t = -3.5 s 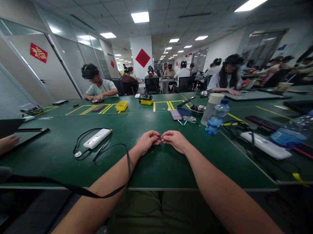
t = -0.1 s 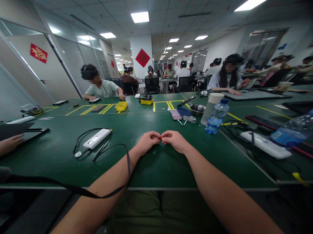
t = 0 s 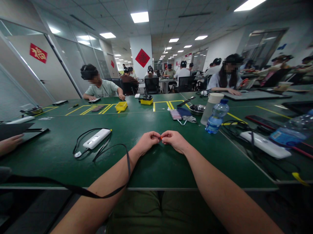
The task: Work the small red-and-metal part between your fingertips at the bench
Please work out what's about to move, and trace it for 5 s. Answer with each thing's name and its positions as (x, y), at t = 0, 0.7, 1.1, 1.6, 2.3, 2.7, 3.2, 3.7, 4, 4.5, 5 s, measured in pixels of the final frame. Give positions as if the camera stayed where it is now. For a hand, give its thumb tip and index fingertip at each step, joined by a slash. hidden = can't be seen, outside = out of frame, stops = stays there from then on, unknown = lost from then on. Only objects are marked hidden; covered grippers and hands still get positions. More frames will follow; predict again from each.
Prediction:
left hand: (159, 142)/(161, 138) (161, 139)/(162, 135) (160, 136)/(162, 138) (160, 134)/(163, 138) (161, 136)/(165, 140) stops
right hand: (163, 141)/(162, 137) (162, 138)/(162, 137) (162, 136)/(163, 138) (164, 134)/(165, 138) (168, 138)/(161, 144) (168, 138)/(162, 145) (164, 137)/(164, 140) (164, 135)/(163, 135) (163, 136)/(162, 135) stops

